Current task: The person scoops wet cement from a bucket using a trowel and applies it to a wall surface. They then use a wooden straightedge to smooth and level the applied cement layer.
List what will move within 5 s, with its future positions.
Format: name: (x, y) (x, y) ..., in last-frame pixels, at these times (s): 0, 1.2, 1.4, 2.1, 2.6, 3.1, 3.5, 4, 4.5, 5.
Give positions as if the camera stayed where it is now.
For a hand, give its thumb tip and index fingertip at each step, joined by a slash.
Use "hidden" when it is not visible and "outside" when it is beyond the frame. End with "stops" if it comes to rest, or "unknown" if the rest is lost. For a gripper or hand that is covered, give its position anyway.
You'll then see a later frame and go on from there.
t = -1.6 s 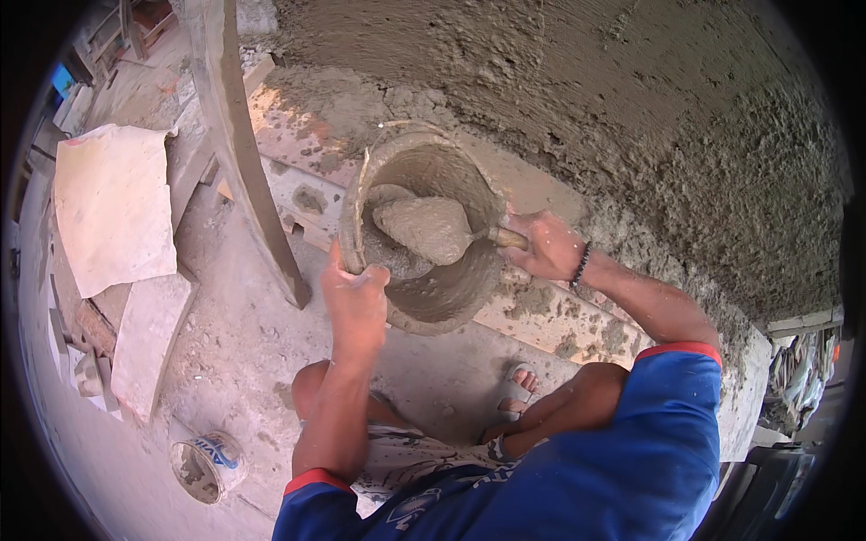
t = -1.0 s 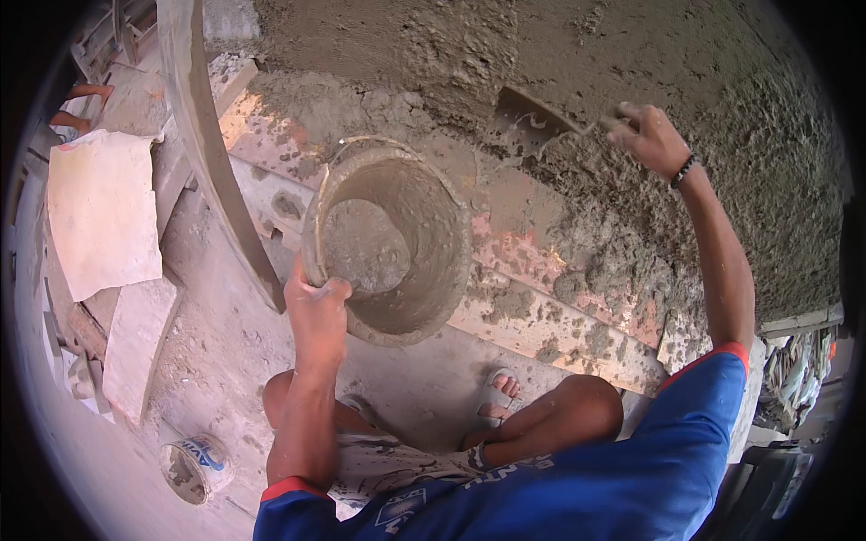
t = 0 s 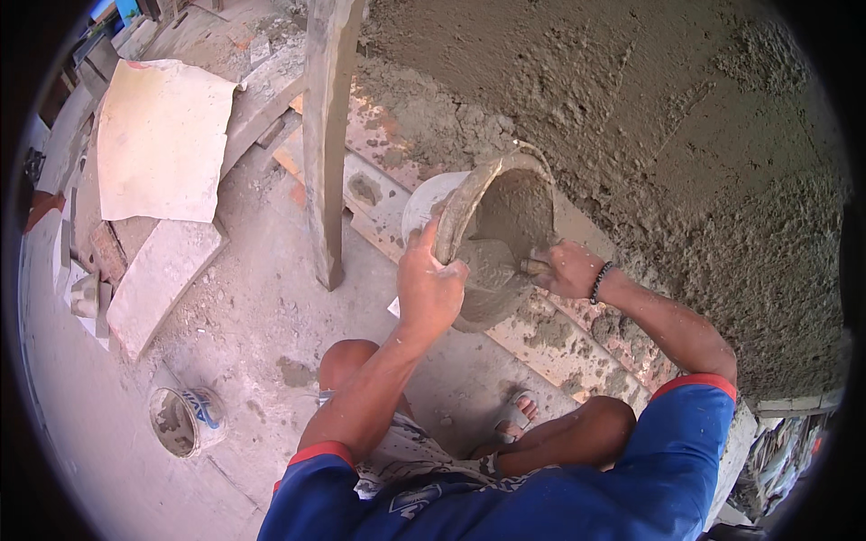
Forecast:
cement-coated bucket: (480, 241) (453, 211) (448, 212) (435, 218) (451, 212) (464, 214) (455, 259) (680, 77) hidden hidden
wooden-handled trowel: (498, 265) outside outside (472, 199) (457, 227) outside hidden (802, 94) hidden hidden
left hand: (458, 263)/(443, 215) (411, 250)/(402, 210) (405, 250)/(398, 208) (401, 262)/(390, 210) (406, 256)/(396, 205) (412, 268)/(401, 223) (375, 353)/(356, 282) (332, 144)/outside unknown
right hand: (537, 283)/(541, 269) outside outside (526, 226)/(521, 215) (513, 258)/(509, 236) (715, 43)/(697, 11) unknown

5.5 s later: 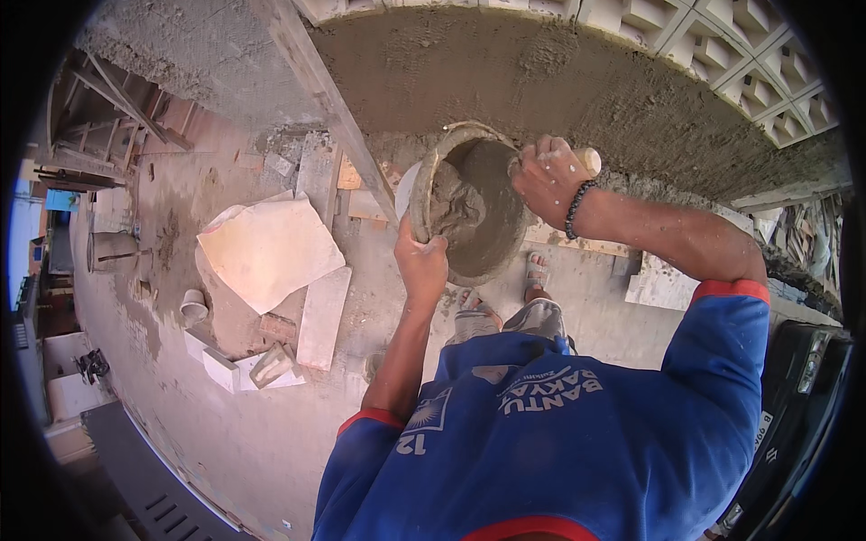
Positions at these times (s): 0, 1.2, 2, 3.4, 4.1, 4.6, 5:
cement-coated bucket: (464, 206) (439, 211) (512, 248) (555, 225) (617, 265) (640, 319) (694, 352)
wooden-handled trowel: (498, 169) (471, 193) (607, 152) (571, 200) (619, 292) (637, 339) (684, 359)
left hand: (439, 238)/(428, 201) (413, 250)/(396, 223) (500, 280)/(482, 264) (525, 251)/(515, 220) (599, 293)/(590, 268) (625, 349)/(617, 329) (675, 381)/(673, 361)
right hand: (532, 186)/(536, 176) (540, 202)/(528, 161) (624, 173)/(626, 174) (604, 233)/(601, 224) (650, 307)/(646, 301) (657, 344)/(656, 340) (704, 364)/(701, 358)

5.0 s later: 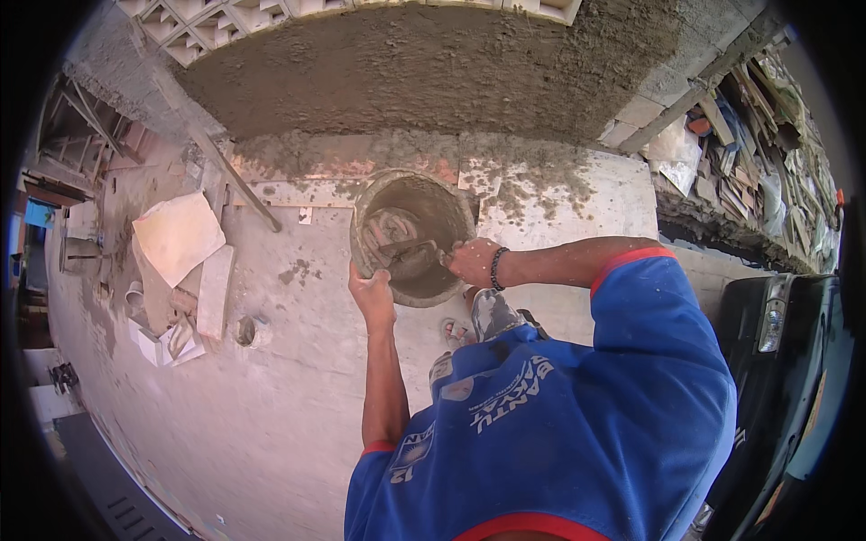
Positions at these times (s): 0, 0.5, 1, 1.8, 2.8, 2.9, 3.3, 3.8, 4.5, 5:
cement-coated bucket: (411, 239) (509, 216) (595, 186) (616, 156) (546, 219) (544, 226) (558, 253) (594, 204) (594, 202) (607, 201)
wooden-handled trowel: (418, 257) (509, 240) (600, 193) (600, 188) (600, 176) (601, 177) (620, 40) (614, 213) (582, 195) (592, 185)
left hand: (385, 274)/(371, 247) (483, 247)/(471, 217) (586, 211)/(574, 188) (609, 183)/(597, 149) (549, 249)/(530, 238) (549, 257)/(529, 247) (563, 280)/(546, 272) (594, 239)/(576, 225) (579, 234)/(561, 203) (596, 234)/(583, 210)
right hand: (464, 266)/(460, 261) (559, 245)/(551, 236) (634, 211)/(623, 207) (617, 197)/(611, 184) (640, 166)/(622, 143) (641, 166)/(622, 143) (646, 59)/(641, 47) (646, 221)/(633, 218) (624, 201)/(609, 194) (628, 207)/(619, 200)

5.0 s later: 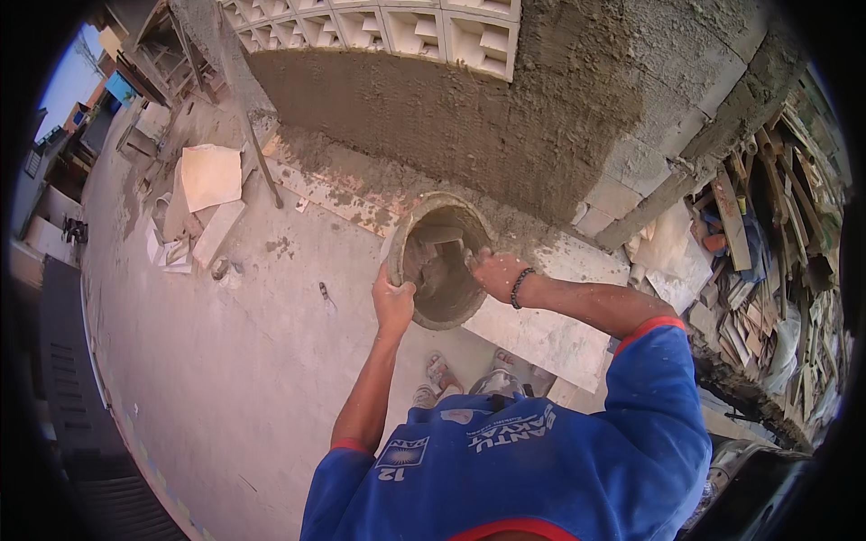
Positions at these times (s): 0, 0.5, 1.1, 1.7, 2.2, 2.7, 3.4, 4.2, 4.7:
cement-coated bucket: (441, 260) (468, 256) (482, 226) (482, 201) (472, 222) (438, 241) (404, 331) (412, 260) (367, 238)
wooden-handled trowel: (449, 243) (467, 263) (499, 202) (502, 187) (462, 249) (475, 222) (525, 104) (426, 238) (361, 206)
left hand: (408, 285)/(404, 257) (441, 284)/(434, 257) (460, 262)/(445, 230) (463, 248)/(446, 207) (448, 260)/(430, 225) (419, 275)/(406, 255) (399, 358)/(386, 350) (399, 299)/(373, 278) (342, 273)/(328, 246)
right hand: (489, 281)/(484, 271) (509, 301)/(501, 290) (530, 224)/(531, 216) (533, 211)/(528, 200) (496, 261)/(495, 247) (518, 241)/(520, 220) (549, 127)/(549, 114) (459, 265)/(444, 248) (419, 218)/(407, 211)

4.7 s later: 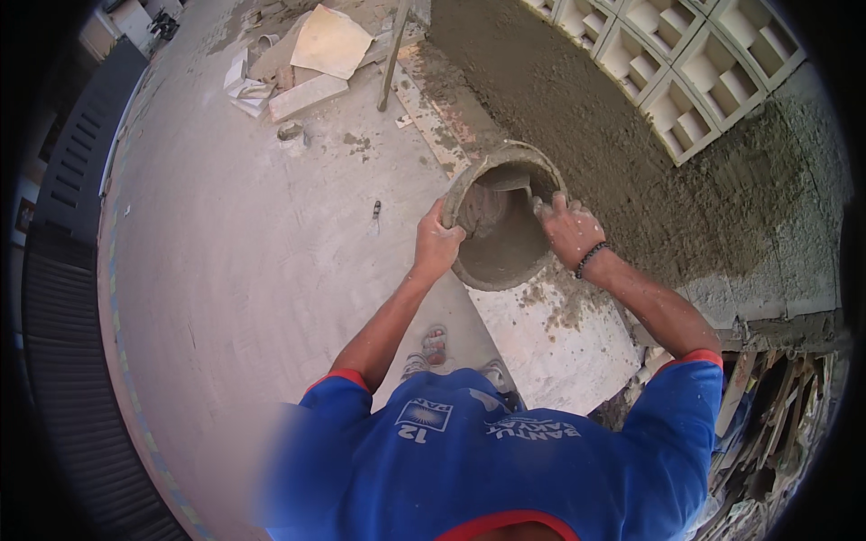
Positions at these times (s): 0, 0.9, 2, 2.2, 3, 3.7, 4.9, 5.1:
cement-coated bucket: (503, 216) (537, 203) (470, 206) (433, 240) (308, 410) (260, 374) (176, 238) (176, 178)
wooden-handled trowel: (511, 181) (566, 191) (523, 226) (553, 242) (645, 272) (474, 285) (264, 135) (283, 147)
left hand: (459, 230)/(460, 195) (490, 221)/(492, 183) (428, 220)/(427, 196) (395, 255)/(390, 234) (306, 435)/(299, 430) (257, 392)/(260, 393) (173, 239)/(175, 247) (168, 191)/(167, 195)
right hand: (557, 232)/(549, 217) (575, 245)/(578, 232) (561, 263)/(559, 251) (582, 280)/(591, 264) (646, 284)/(651, 278) (479, 294)/(485, 304) (255, 137)/(264, 135) (266, 146)/(274, 148)

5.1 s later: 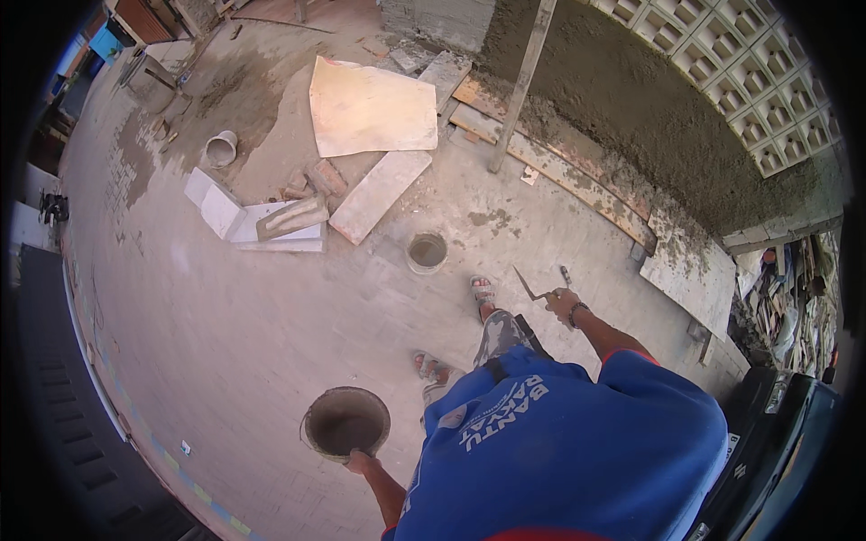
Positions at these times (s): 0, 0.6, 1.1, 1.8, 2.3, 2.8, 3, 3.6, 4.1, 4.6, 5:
cement-coated bucket: (346, 423) (476, 159) (562, 157) (528, 239) (535, 272) (555, 236) stops
wooden-handled trowel: (529, 288) (521, 177) (562, 165) (522, 241) (528, 269) (550, 235) stops
long wooden straightedge: (525, 74) (525, 74) (525, 74) (525, 74) (525, 74) (525, 74) (515, 7) outside outside outside outside
left hand: (358, 447)/(349, 449) (452, 180)/(441, 170) (536, 146)/(537, 144) (474, 147)/(470, 140) (440, 76)/(428, 62) outside outside outside outside outside outside
right hand: (545, 304)/(547, 299) (556, 197)/(551, 182) (589, 192)/(602, 202) (511, 254)/(511, 257) (511, 272)/(506, 270) (520, 181)/(511, 185) (513, 126)/(495, 129) (510, 70)/(498, 71) (511, 27)/(499, 28) (516, 18)/(506, 18) (518, 20)/(509, 19)

